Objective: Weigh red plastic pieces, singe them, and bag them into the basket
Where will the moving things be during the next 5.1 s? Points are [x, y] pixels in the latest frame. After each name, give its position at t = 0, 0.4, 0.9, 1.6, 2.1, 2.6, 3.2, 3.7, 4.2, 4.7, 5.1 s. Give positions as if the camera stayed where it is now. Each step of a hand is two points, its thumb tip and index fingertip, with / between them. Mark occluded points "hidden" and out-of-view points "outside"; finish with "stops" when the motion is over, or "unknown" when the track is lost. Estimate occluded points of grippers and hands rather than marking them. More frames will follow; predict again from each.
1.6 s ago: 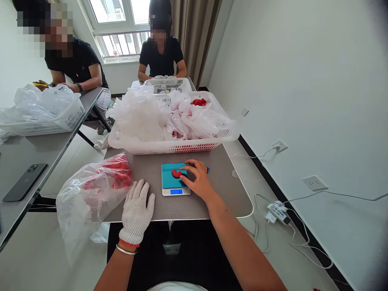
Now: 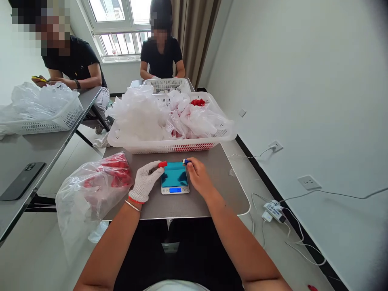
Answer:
red plastic piece: [162, 165] [164, 164] [164, 165] [165, 167] [164, 153] [173, 157] [171, 163] stops
blue lighter: [187, 162] [178, 160] [177, 163] [175, 164] [182, 163] [183, 158] [180, 161] [183, 162] [186, 159] [184, 161] [186, 158]
left hand: [163, 168]/[163, 162] [165, 169]/[165, 163] [165, 169]/[165, 164] [165, 170]/[166, 166] [165, 157]/[162, 153] [171, 164]/[172, 161] stops
right hand: [187, 162]/[182, 164] [178, 153]/[178, 166] [179, 160]/[180, 170] [179, 160]/[180, 171] [172, 165]/[172, 162] [175, 161]/[173, 155] [173, 164]/[173, 161] [173, 165]/[174, 160] [187, 153]/[193, 167] [186, 158]/[187, 170] [187, 154]/[187, 166]

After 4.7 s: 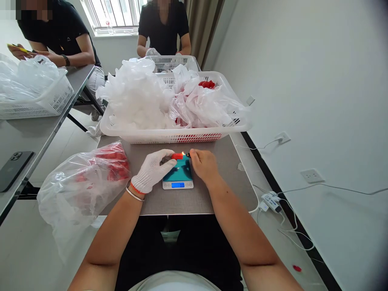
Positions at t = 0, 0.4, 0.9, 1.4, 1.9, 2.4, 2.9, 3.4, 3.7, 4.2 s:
blue lighter: [189, 154] [191, 151] [198, 154] [207, 158] [207, 158] [207, 158] [207, 158] hidden hidden hidden
left hand: [175, 160]/[176, 155] [172, 159]/[173, 154] [171, 156]/[175, 151] [173, 159]/[176, 156] [175, 159]/[177, 161] [177, 160]/[179, 157] [177, 156]/[179, 146] [165, 152]/[166, 154] [162, 147]/[164, 152] [161, 146]/[163, 150]
right hand: [191, 150]/[191, 164] [192, 146]/[191, 159] [189, 148]/[191, 149] [176, 160]/[178, 162] [177, 162]/[180, 163] [180, 153]/[181, 158] [177, 160]/[172, 156] [160, 116]/[160, 117] [151, 107]/[153, 107] [148, 95]/[146, 97]

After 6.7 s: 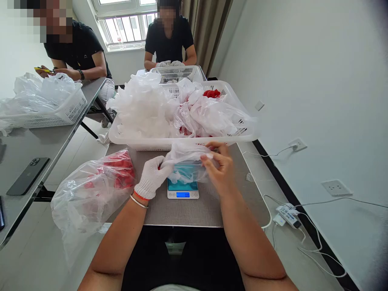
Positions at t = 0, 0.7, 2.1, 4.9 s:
red plastic piece: hidden [130, 172] [182, 164] hidden
thin white plastic bag: [187, 162] [170, 174] [192, 162] [234, 107]
left hand: [172, 165]/[162, 171] [147, 161]/[143, 160] [175, 165]/[178, 163] unknown
right hand: [201, 155]/[202, 164] [191, 157]/[184, 164] [217, 153]/[205, 154] unknown

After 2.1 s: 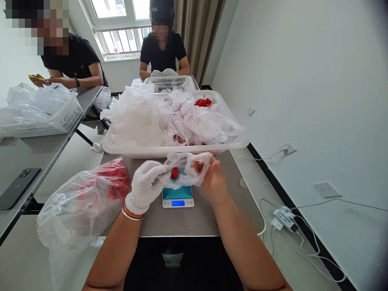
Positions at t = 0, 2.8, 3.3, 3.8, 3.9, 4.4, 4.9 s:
thin white plastic bag: [185, 170] [224, 115] stops
red plastic piece: hidden hidden hidden [161, 181] [173, 178] stops

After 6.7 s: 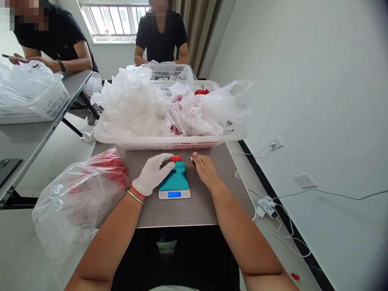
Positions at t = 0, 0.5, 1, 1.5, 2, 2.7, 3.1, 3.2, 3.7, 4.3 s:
red plastic piece: [176, 158] [177, 159] [173, 157] [174, 159] [168, 156] [173, 161] stops
left hand: [172, 163]/[175, 158] [173, 164]/[176, 158] [171, 162]/[174, 158] [172, 164]/[174, 159] [168, 160]/[166, 157] [172, 163]/[175, 156] [172, 167]/[173, 161] [170, 164]/[171, 159] [174, 168]/[174, 162] [173, 166]/[173, 161]
right hand: [192, 151]/[196, 168] [192, 152]/[193, 169] [190, 155]/[186, 168] [190, 154]/[188, 168] [180, 161]/[183, 165] [178, 163]/[174, 158] [177, 162]/[174, 159] [181, 158]/[180, 153] [190, 154]/[196, 168] [188, 155]/[188, 170]

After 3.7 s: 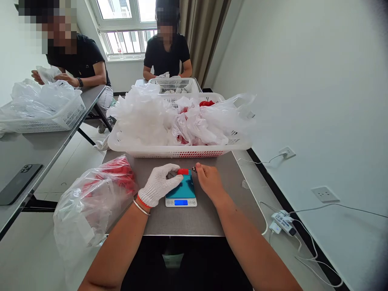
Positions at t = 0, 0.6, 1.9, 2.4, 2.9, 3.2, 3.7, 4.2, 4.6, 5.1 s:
blue lighter: [195, 169] [193, 170] [213, 172] [213, 172] [213, 172] [213, 172] [213, 172] [213, 172] hidden hidden
red plastic piece: [182, 171] [181, 170] [183, 171] [184, 172] [187, 170] [186, 170] [174, 170] [162, 170] [152, 170] hidden
thin white plastic bag: hidden hidden hidden hidden hidden hidden hidden [135, 132] [158, 137] [176, 157]
left hand: [181, 177]/[181, 170] [180, 175]/[180, 170] [178, 172]/[180, 167] [180, 173]/[183, 174] [182, 173]/[181, 171] [183, 173]/[180, 175] [175, 164]/[178, 166] unknown
right hand: [196, 163]/[202, 177] [194, 164]/[195, 178] [184, 174]/[186, 174] [183, 175]/[181, 172] [183, 172]/[186, 172] [184, 174]/[186, 172] [189, 169]/[184, 156] [125, 143]/[133, 151] [167, 144]/[176, 138] [202, 168]/[205, 169]

